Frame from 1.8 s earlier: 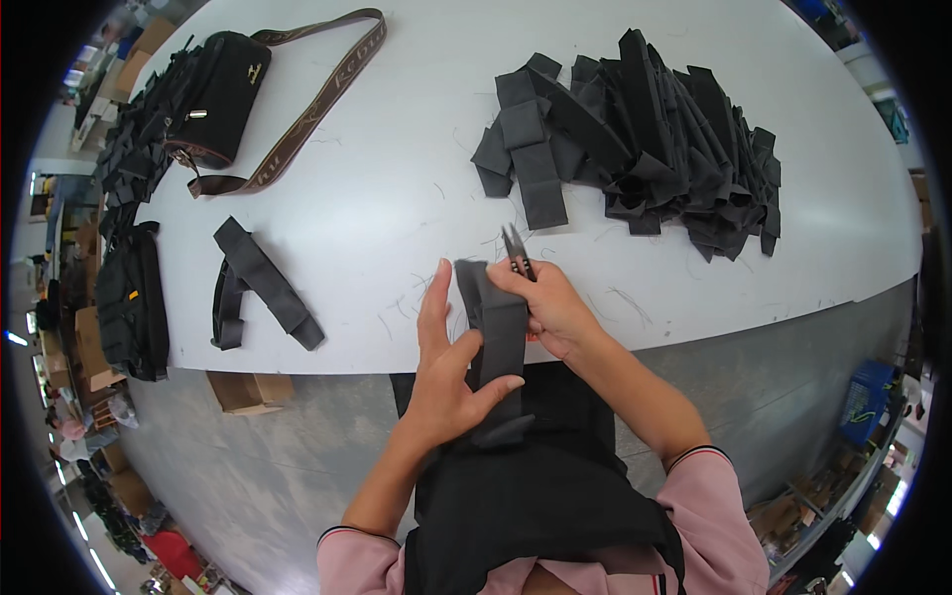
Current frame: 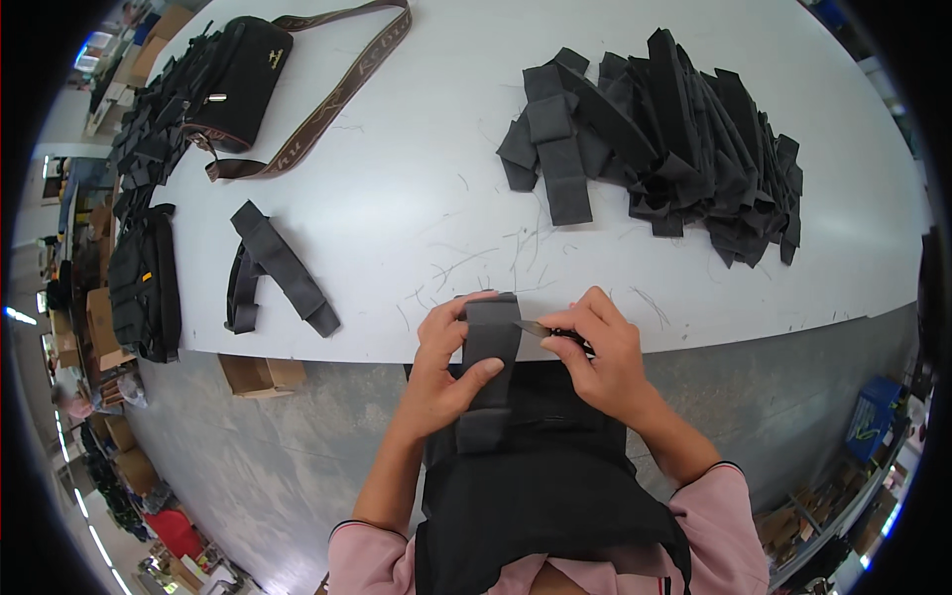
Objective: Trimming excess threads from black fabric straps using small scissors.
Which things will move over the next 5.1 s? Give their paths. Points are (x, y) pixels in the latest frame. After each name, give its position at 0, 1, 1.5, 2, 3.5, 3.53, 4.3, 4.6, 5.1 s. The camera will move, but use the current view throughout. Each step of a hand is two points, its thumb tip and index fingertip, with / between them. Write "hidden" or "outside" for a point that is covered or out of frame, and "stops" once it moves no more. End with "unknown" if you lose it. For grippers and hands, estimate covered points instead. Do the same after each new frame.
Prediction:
small thread snips with orange cord: (553, 333) (730, 269) (570, 301) (548, 374) (531, 321) (533, 324) (527, 331) (522, 337) (529, 326)
black fabric strap: (488, 357) (501, 340) (485, 354) (491, 326) (485, 330) (487, 329) (487, 343) (488, 347) (496, 352)
left hand: (499, 365)/(494, 326) (504, 367)/(491, 350) (505, 368)/(486, 310) (465, 279)/(476, 276) (484, 332)/(487, 317) (484, 333)/(488, 319) (484, 340)/(491, 332) (482, 342)/(488, 334) (481, 336)/(477, 359)
right hand: (549, 339)/(552, 322) (675, 262)/(685, 268) (542, 308)/(556, 291) (534, 359)/(523, 341) (534, 330)/(534, 307) (534, 331)/(535, 309) (529, 341)/(522, 312) (530, 342)/(520, 321) (496, 327)/(508, 318)

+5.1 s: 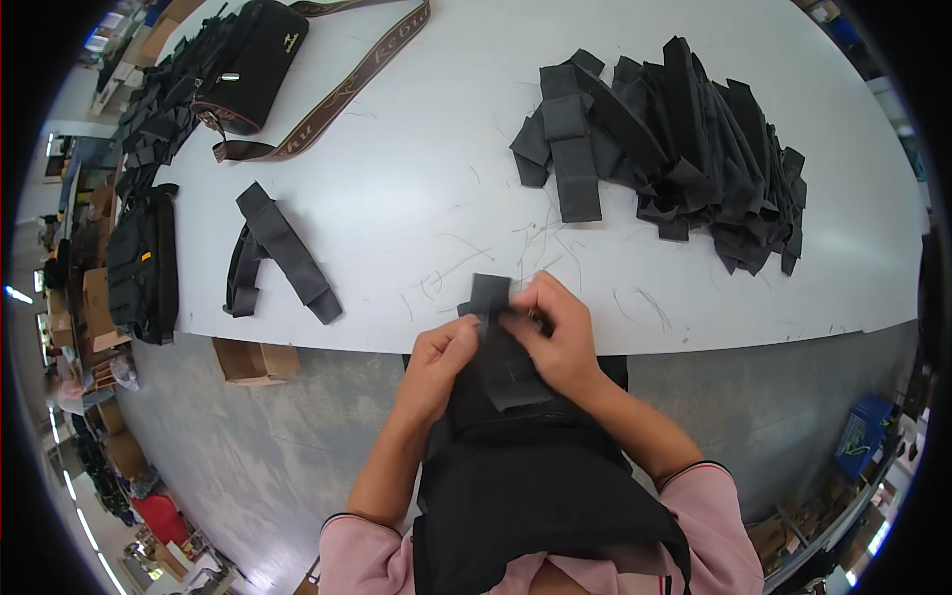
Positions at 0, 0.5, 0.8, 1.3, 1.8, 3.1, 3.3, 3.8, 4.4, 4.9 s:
small thread snips with orange cord: (534, 318) (555, 352) (537, 356) (519, 363) (536, 356) (586, 159) (585, 161) (555, 259) (564, 263) (532, 297)
black fabric strap: (501, 342) (480, 330) (480, 331) (489, 338) (490, 341) (282, 234) (296, 234) stops
black fabric strap: (570, 143) (570, 143) (570, 143) (570, 143) (570, 143) (565, 143) (561, 156) (503, 253) (515, 315) (486, 328)
left hand: (485, 327)/(480, 350) (470, 302)/(487, 306) (471, 301)/(486, 305) (477, 306)/(490, 308) (483, 309)/(494, 310) (300, 253)/(303, 263) (351, 252)/(354, 234) (511, 277)/(490, 225) (501, 275)/(519, 291) (472, 266)/(499, 301)
right hand: (501, 318)/(513, 309) (543, 358)/(548, 328) (532, 364)/(533, 341) (531, 370)/(523, 352) (527, 373)/(534, 351) (578, 163)/(594, 147) (575, 166)/(592, 161) (524, 271)/(529, 253) (555, 293)/(536, 275) (503, 290)/(501, 278)

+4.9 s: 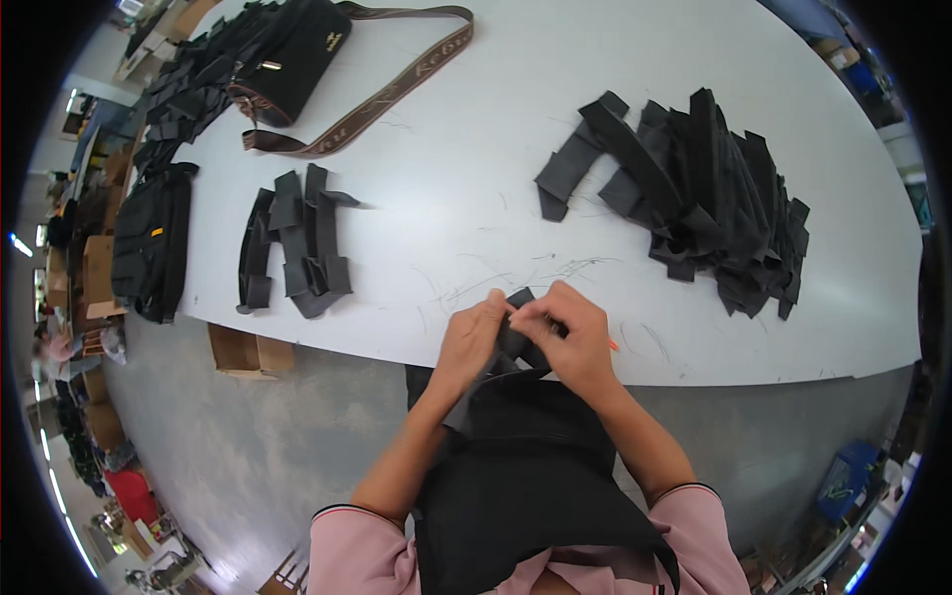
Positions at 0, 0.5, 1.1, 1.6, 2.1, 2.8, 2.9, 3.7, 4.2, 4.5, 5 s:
small thread snips with orange cord: (552, 326) (555, 346) (551, 356) (530, 380) (530, 382) (585, 360) (576, 353) (550, 364) (546, 360) (541, 356) (552, 345)
black fabric strap: (506, 350) (509, 354) (504, 377) (495, 397) (498, 397) (546, 328) (536, 322) (515, 312) (510, 312) (513, 313) (511, 305)
left hand: (499, 290)/(518, 326) (501, 294)/(515, 332) (510, 307)/(516, 353) (524, 330)/(518, 378) (532, 334)/(522, 382) (529, 380)/(536, 335) (523, 369)/(521, 327) (519, 355)/(504, 322) (517, 363)/(507, 318) (520, 365)/(509, 317) (522, 354)/(513, 323)
right hand: (526, 316)/(525, 305) (562, 355)/(559, 331) (566, 362)/(559, 348) (563, 379)/(540, 371) (562, 382)/(540, 378) (572, 349)/(567, 337) (568, 352)/(558, 336) (556, 377)/(556, 358) (548, 370)/(554, 354) (542, 365)/(551, 345) (546, 358)/(550, 329)

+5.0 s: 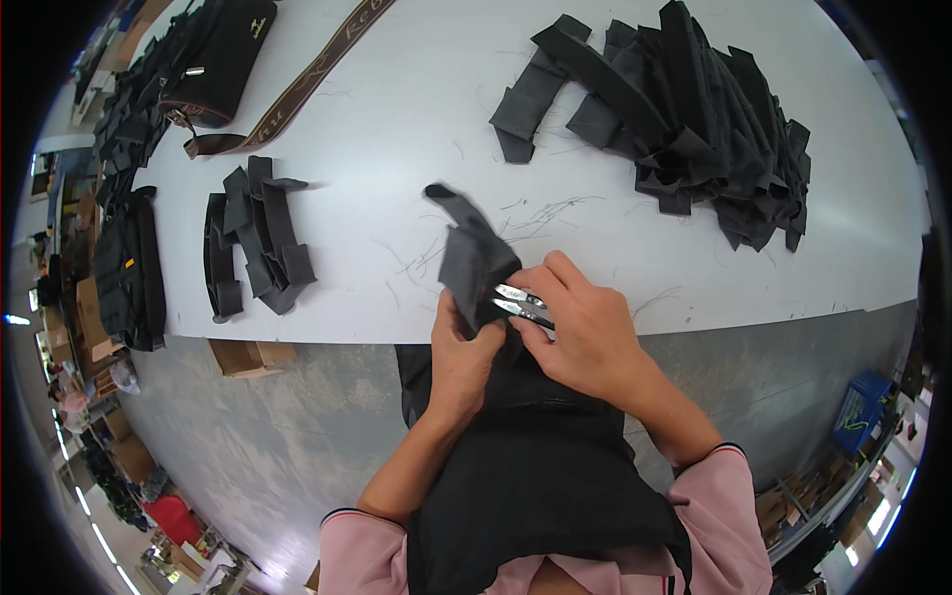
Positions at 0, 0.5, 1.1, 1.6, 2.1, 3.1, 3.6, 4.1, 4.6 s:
small thread snips with orange cord: (530, 306) (527, 313) (515, 353) (521, 358) (518, 355) (518, 352) (530, 313) (534, 319) (543, 329)
black fabric strap: (476, 268) (459, 258) (457, 262) (455, 266) (456, 263) (456, 258) (468, 268) (473, 269) (479, 272)
left hand: (500, 319)/(485, 285) (460, 275)/(492, 265) unknown
right hand: (526, 321)/(524, 289) (510, 313)/(506, 286) (513, 359)/(516, 333) (518, 363)/(519, 341) (520, 361)/(517, 341) (525, 361)/(528, 342) (534, 319)/(539, 303) (541, 326)/(544, 309) (549, 340)/(550, 321)

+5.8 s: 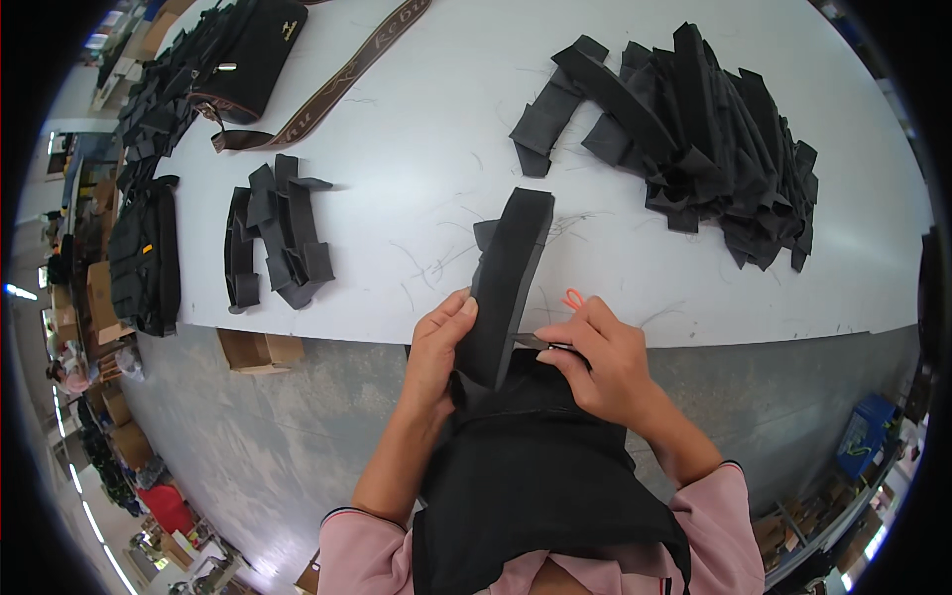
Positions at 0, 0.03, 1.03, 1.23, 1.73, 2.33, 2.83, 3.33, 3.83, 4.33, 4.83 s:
small thread snips with orange cord: (546, 345) (547, 345) (511, 342) (537, 346) (554, 348) (567, 304) (573, 310) (560, 302) (583, 286) (576, 293) (585, 301)
black fabric strap: (503, 289) (504, 289) (507, 291) (499, 293) (505, 315) (500, 321) (509, 322) (511, 329) (508, 350) (510, 356) (502, 379)
left hand: (471, 300)/(494, 286) (470, 300)/(494, 287) (487, 318)/(520, 307) (491, 312)/(521, 309) (495, 311)/(510, 281) (482, 315)/(507, 292) (494, 314)/(516, 296) (501, 319)/(522, 301) (495, 299)/(524, 269) (503, 308)/(529, 272) (502, 324)/(540, 304)
right hand: (546, 353)/(552, 333) (545, 355)/(551, 336) (505, 342)/(507, 328) (515, 350)/(530, 331) (513, 362)/(518, 333) (564, 316)/(565, 285) (563, 316)/(571, 292) (553, 306)/(558, 281) (570, 292)/(583, 269) (566, 299)/(576, 282) (583, 312)/(584, 285)

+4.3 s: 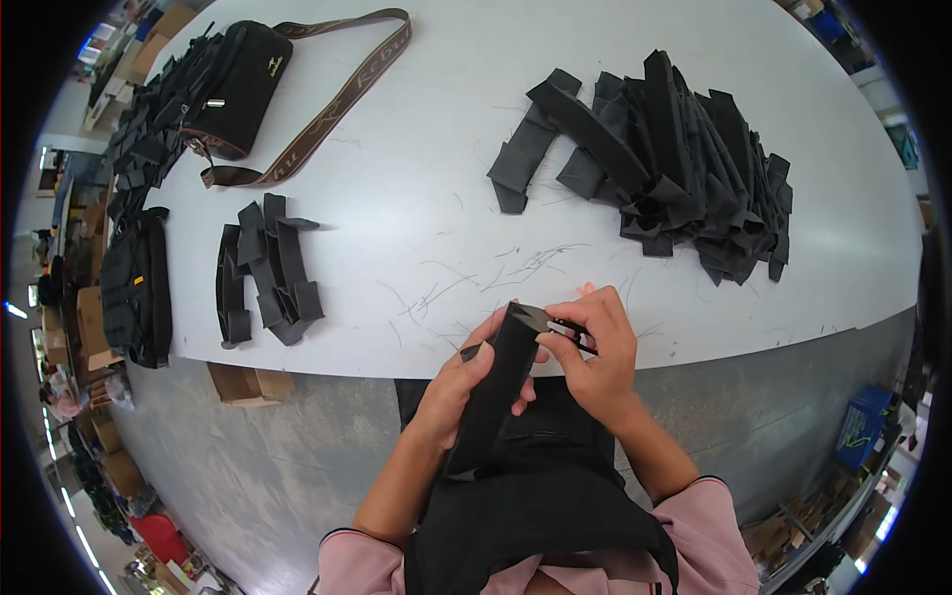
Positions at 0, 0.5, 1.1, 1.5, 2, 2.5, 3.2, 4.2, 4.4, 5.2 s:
small thread snips with orange cord: (553, 324) (562, 332) (562, 328) (574, 331) (570, 330) (561, 329) (551, 327) (538, 326) (551, 331) (553, 338)
black fabric strap: (494, 387) (488, 409) (482, 418) (484, 352) (485, 350) (487, 350) (481, 396) (468, 404) (467, 406) (462, 414)
left hand: (484, 343)/(509, 306) (484, 358)/(521, 335) (499, 371)/(526, 348) (511, 363)/(503, 320) (508, 361)/(502, 317) (508, 360)/(504, 318) (475, 336)/(505, 311) (461, 345)/(509, 324) unknown
right hand: (544, 330)/(553, 314) (561, 343)/(560, 317) (566, 346)/(561, 324) (568, 341)/(577, 321) (559, 337)/(568, 322) (553, 334)/(556, 320) (545, 331)/(555, 313) (527, 344)/(533, 318) (546, 339)/(554, 319) (553, 354)/(549, 327)

